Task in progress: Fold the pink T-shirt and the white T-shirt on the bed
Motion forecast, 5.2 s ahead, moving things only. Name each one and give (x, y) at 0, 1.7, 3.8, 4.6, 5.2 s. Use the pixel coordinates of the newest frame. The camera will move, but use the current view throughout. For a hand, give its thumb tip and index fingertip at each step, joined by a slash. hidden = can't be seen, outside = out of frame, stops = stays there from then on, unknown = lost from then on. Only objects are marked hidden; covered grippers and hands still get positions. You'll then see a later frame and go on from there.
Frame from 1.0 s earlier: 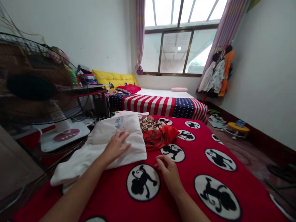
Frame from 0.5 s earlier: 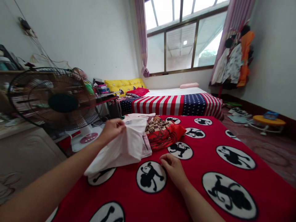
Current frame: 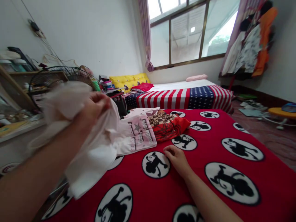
pale T-shirt with pink lettered panel: (136, 133) (136, 133) (141, 162) (129, 178) (120, 190)
red and brown checkered garment: (166, 125) (166, 125) (168, 124) (137, 140) (133, 152)
right hand: (165, 152)/(164, 153) (181, 145)/(179, 143) (149, 180)/(144, 172) (152, 172)/(150, 165) (143, 185)/(139, 170)

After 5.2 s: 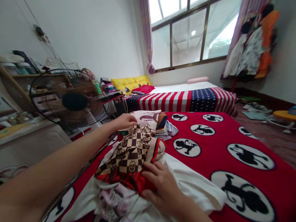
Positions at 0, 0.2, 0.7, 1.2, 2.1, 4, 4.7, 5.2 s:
red and brown checkered garment: (132, 157) (139, 159) (131, 161) (130, 165) (157, 149) (158, 163) stops
pink T-shirt with maroon cartoon: (146, 118) (145, 118) (131, 96) (135, 120) (141, 167) stops
green T-shirt: hidden hidden (141, 123) (141, 123) (146, 122) (128, 157) stops
orange and navy striped top: (162, 120) (162, 120) (162, 120) (162, 120) (162, 120) (142, 119) (151, 144) (144, 112)
left hand: (134, 125)/(137, 125) (147, 125)/(149, 123) (120, 81)/(117, 78) unknown
right hand: (142, 195)/(139, 177) (144, 190)/(141, 175) (146, 187)/(142, 175) (147, 187)/(143, 176) (149, 182)/(147, 179) (159, 171)/(155, 171) (148, 134)/(148, 130) (141, 96)/(145, 99)

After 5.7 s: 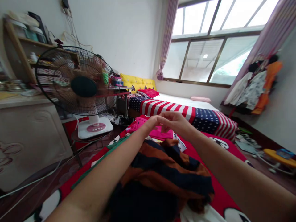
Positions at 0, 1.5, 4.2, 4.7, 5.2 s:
hot pink garment: (150, 128) (139, 149) (137, 184) stops
white and yellow top with pink tufts: hidden (142, 121) (151, 160) stops
right hand: (158, 120)/(158, 125) (165, 113)/(166, 118) (157, 138)/(161, 140) (170, 125)/(175, 128) unknown

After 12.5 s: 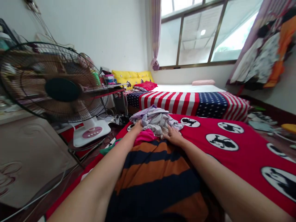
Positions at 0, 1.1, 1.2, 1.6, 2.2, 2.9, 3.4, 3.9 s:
orange and navy striped top: (155, 182) (164, 173) (163, 174) (138, 147) (139, 153) (140, 148) (144, 140) (146, 159)
white shirt with blue cartoon letters: (155, 126) (164, 136) (164, 136) hidden hidden hidden hidden hidden
lavender and grey striped garment: (156, 118) (165, 126) stops
right hand: (164, 136)/(167, 126) outside/(198, 195) outside/(191, 199) outside/(126, 192) outside/(97, 188) (134, 184)/(133, 167) outside unknown

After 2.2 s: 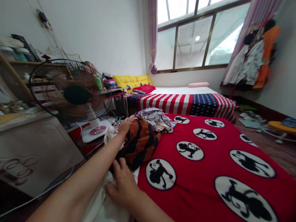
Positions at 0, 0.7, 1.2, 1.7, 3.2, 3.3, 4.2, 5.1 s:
white T-shirt with blue Chinese print: (104, 200) outside outside hidden (213, 175) (213, 175) (199, 183) (195, 171)
orange and navy striped top: (139, 142) (140, 138) (142, 132) (144, 146) (132, 139) (131, 139) (132, 147) (132, 147)
right hand: (108, 187)/(110, 160) (135, 158)/(135, 148) (130, 170)/(132, 171) unknown

